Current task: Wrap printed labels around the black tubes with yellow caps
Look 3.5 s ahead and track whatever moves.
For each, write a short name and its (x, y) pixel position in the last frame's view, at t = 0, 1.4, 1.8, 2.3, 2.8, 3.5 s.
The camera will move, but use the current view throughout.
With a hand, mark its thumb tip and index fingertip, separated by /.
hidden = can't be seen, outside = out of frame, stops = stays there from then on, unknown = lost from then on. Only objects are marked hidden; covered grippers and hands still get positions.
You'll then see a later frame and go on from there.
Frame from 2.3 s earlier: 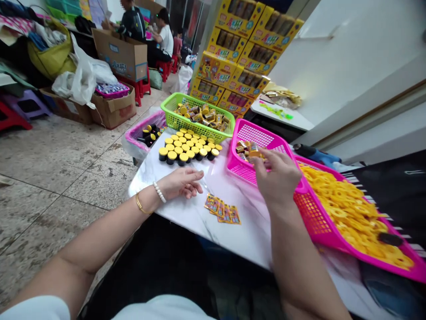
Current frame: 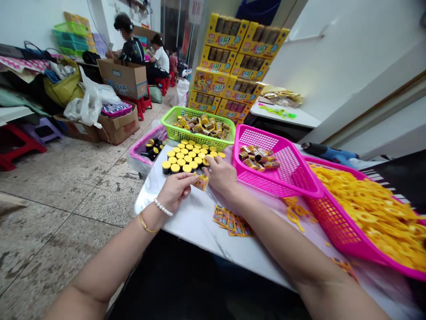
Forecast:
black tube with yellow cap: (207, 163) (209, 176) (206, 182) (205, 188) (204, 186) (199, 187)
left hand: (202, 176)/(196, 178) (205, 177)/(201, 178) (209, 181)/(205, 179) (210, 178)/(202, 182) (205, 172)/(204, 187) (202, 169)/(200, 191)
right hand: (205, 168)/(205, 161) (208, 184)/(210, 170) (208, 189)/(205, 176) (205, 190)/(202, 182) (207, 189)/(208, 185) (206, 189)/(206, 186)

